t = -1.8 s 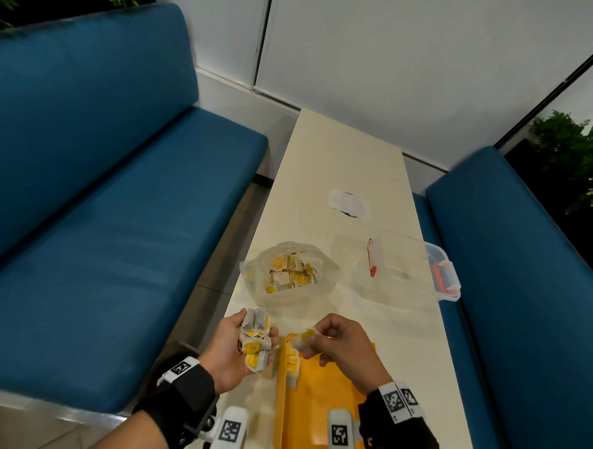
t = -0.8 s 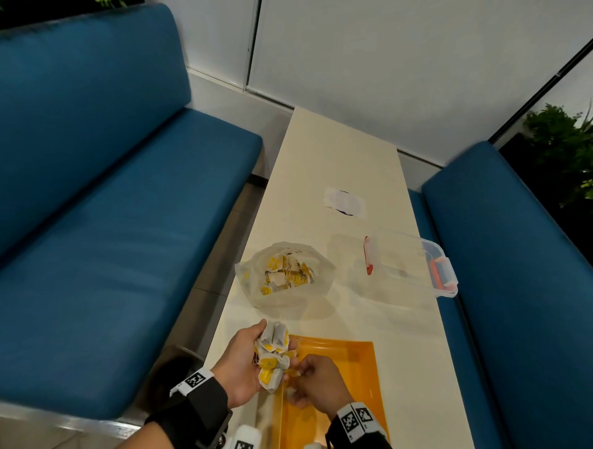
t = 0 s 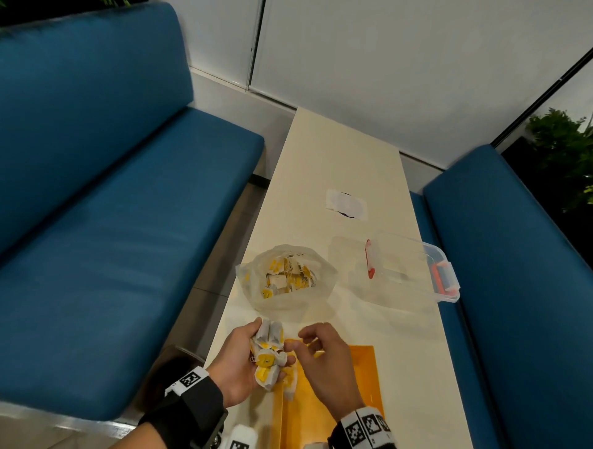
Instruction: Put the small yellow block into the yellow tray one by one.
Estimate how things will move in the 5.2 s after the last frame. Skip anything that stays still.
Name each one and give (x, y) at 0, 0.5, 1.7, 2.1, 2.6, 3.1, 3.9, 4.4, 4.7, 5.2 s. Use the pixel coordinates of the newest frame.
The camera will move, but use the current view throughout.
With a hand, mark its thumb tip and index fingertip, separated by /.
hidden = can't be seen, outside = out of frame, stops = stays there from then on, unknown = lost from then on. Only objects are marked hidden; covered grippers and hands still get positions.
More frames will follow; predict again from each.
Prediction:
bunch of yellow-and-white tea bags: (268, 353) (266, 341) (256, 350) (263, 356) (266, 354) (281, 365) (275, 340) (268, 329) (264, 331) (260, 353)
small yellow-and-white tea bag: hidden hidden (313, 358) (307, 385) (304, 389) (299, 395) (290, 406) stops
small yellow-and-white tea bag: hidden hidden (252, 379) (258, 386) (262, 386) (277, 398) (274, 377) (282, 369) (307, 369) (311, 381)
left hand: (260, 319)/(286, 340) (261, 313)/(284, 328) (247, 323)/(271, 337) (255, 327)/(279, 343) (259, 324)/(284, 340) (274, 334)/(299, 352) (266, 318)/(289, 337) (260, 311)/(282, 323) (257, 317)/(277, 325) (268, 327)/(277, 334)
right hand: (295, 343)/(299, 340) (274, 353)/(270, 341) (320, 361)/(321, 360) (310, 387)/(315, 385) (307, 391)/(315, 386) (291, 393)/(292, 387) (274, 370)/(290, 367) (280, 368)/(272, 360) (294, 369)/(301, 372) (314, 379)/(318, 379)

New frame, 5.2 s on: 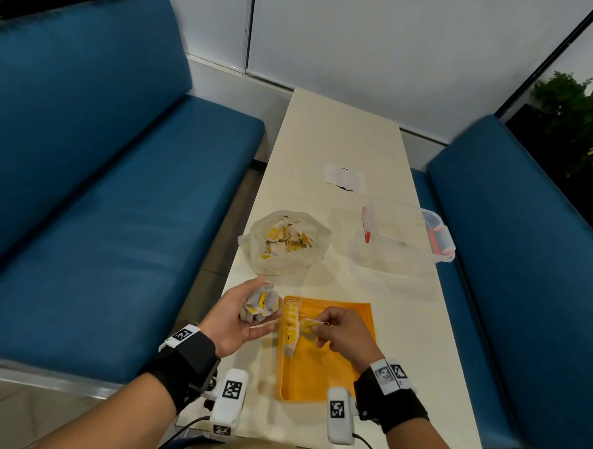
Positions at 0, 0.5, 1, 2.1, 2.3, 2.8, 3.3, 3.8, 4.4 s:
bunch of yellow-and-white tea bags: (260, 304) (269, 323) (272, 324) (261, 301) (263, 298) (265, 292) (263, 296) (264, 314) (271, 324)
small yellow-and-white tea bag: (309, 327) (293, 350) hidden (290, 356) (290, 356) (290, 356) (290, 356) hidden hidden
small yellow-and-white tea bag: hidden hidden hidden (284, 314) (284, 314) (287, 307) (304, 314) (300, 351) (292, 355)
left hand: (266, 280)/(276, 288) (284, 316)/(283, 310) (289, 318)/(287, 311) (278, 317)/(271, 298) (278, 317)/(272, 297) (284, 309)/(275, 292) (281, 310)/(272, 295) (282, 321)/(277, 315) (288, 339)/(281, 330)
right hand: (313, 329)/(316, 328) (292, 355)/(296, 347) (292, 347)/(297, 338) (291, 329)/(293, 319) (287, 318)/(290, 302) (287, 310)/(292, 306) (305, 317)/(306, 316) (304, 341)/(308, 338) (293, 357)/(296, 353)

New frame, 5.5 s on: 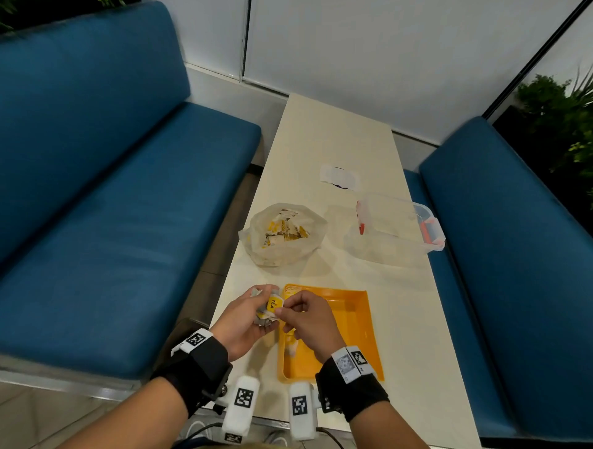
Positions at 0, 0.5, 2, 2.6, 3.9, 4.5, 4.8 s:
bunch of yellow-and-white tea bags: (264, 307) (266, 310) (267, 317) (270, 328) (267, 313) (277, 302) (279, 296)
small yellow-and-white tea bag: (275, 303) (286, 296) (301, 324) (292, 346) stops
small yellow-and-white tea bag: hidden hidden hidden hidden (289, 302) (305, 307) (299, 297)
left hand: (270, 286)/(281, 288) (280, 299)/(279, 295) (288, 316)/(284, 314) (289, 328)/(282, 315) (276, 289)/(286, 290) (301, 313)/(303, 297) (305, 302)/(298, 304)
right hand: (277, 310)/(285, 309) (296, 299)/(299, 296) (305, 319)/(308, 318) (294, 350)/(299, 341) (297, 302)/(296, 300) (309, 303)/(303, 292) (300, 293)/(305, 286)

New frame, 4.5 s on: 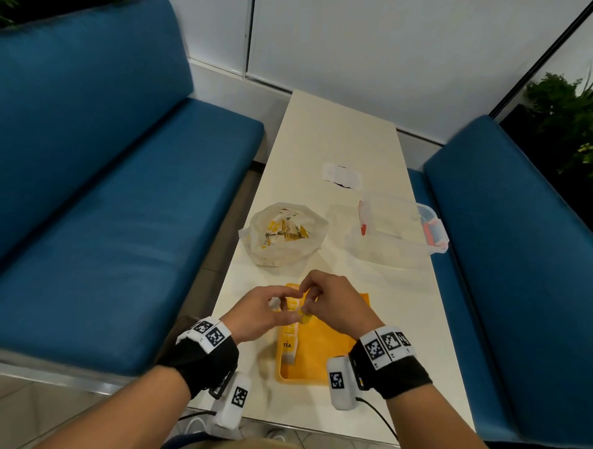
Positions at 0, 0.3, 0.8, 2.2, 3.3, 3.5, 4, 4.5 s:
bunch of yellow-and-white tea bags: (275, 304) (277, 297) (273, 299) (269, 318) (266, 318) (265, 319) (261, 319) (270, 303)
small yellow-and-white tea bag: (304, 309) (298, 299) (303, 296) (288, 352) (288, 362) stops
small yellow-and-white tea bag: hidden hidden hidden hidden (285, 300) (284, 297) (289, 302) (297, 307)
left hand: (300, 316)/(302, 299) (303, 304)/(297, 306) (301, 306)/(296, 304) (288, 320)/(281, 315) (278, 290)/(288, 297) (282, 302)/(281, 303) (282, 290)/(287, 303) (298, 309)/(298, 310)
right hand: (308, 305)/(301, 294) (299, 295)/(304, 288) (308, 297)/(308, 298) (296, 352)/(296, 341) (293, 299)/(293, 302) (298, 301)/(294, 290) (293, 298)/(298, 296) (299, 302)/(303, 300)

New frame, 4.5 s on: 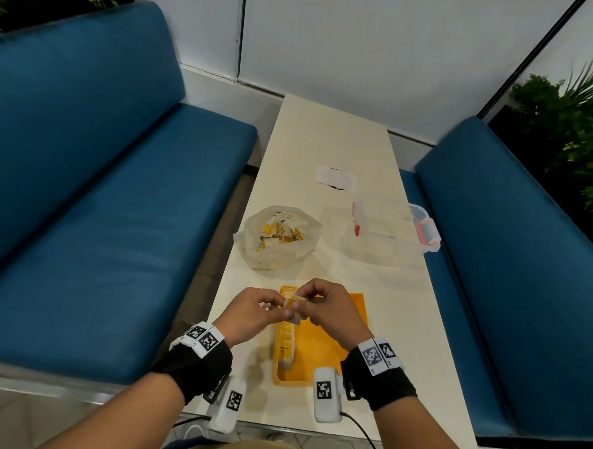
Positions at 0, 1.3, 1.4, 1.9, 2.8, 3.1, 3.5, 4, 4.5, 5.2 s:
bunch of yellow-and-white tea bags: (266, 305) (267, 321) (267, 320) (262, 324) hidden hidden hidden hidden hidden hidden
small yellow-and-white tea bag: (293, 308) (287, 365) (287, 365) (284, 368) (284, 368) (284, 368) (284, 368) hidden hidden hidden
small yellow-and-white tea bag: hidden hidden hidden hidden (284, 298) (287, 297) (304, 321) hidden hidden (283, 376)
left hand: (294, 311)/(293, 312) (287, 333)/(290, 312) (287, 333)/(290, 313) (269, 292)/(279, 301) (284, 309)/(279, 310) (285, 306)/(283, 303) (276, 314)/(269, 315) (282, 341)/(273, 331) (279, 336)/(272, 335) (270, 284)/(282, 308)
right hand: (294, 304)/(299, 302) (293, 364)/(291, 354) (292, 360)/(290, 351) (290, 330)/(296, 324) (290, 295)/(291, 295) (289, 292)/(292, 295) (307, 319)/(312, 321) (287, 365)/(286, 358) (280, 376)/(293, 352) (264, 322)/(272, 321)

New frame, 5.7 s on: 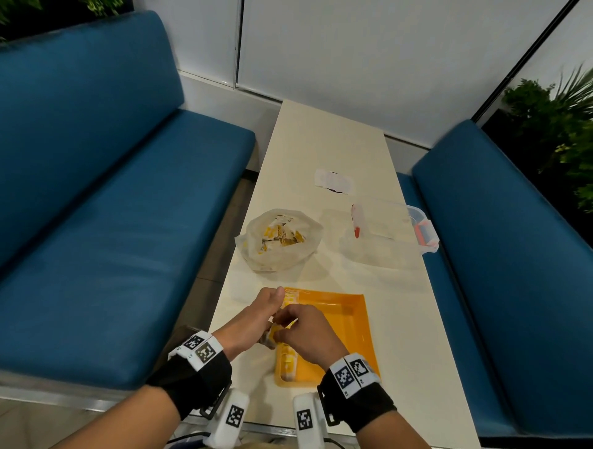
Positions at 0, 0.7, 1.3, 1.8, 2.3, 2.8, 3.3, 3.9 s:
small yellow-and-white tea bag: (271, 335) (290, 302) (301, 302) stops
clear plastic bag of tea bags: (280, 240) (280, 240) (280, 240) (280, 240) (280, 240) (282, 241) (283, 249) (282, 252)
left hand: (281, 286)/(287, 298) (288, 317)/(279, 304) (288, 332)/(282, 301) (288, 335)/(282, 302) (277, 274)/(278, 277) (268, 243)/(271, 222) (270, 248)/(282, 233) (266, 259)/(268, 251)
right hand: (277, 333)/(272, 322) (310, 297)/(302, 296) (309, 299)/(307, 298) (310, 293)/(307, 289) (322, 261)/(329, 265) (318, 250)/(313, 241) (312, 251)/(307, 242) (310, 250)/(306, 240)

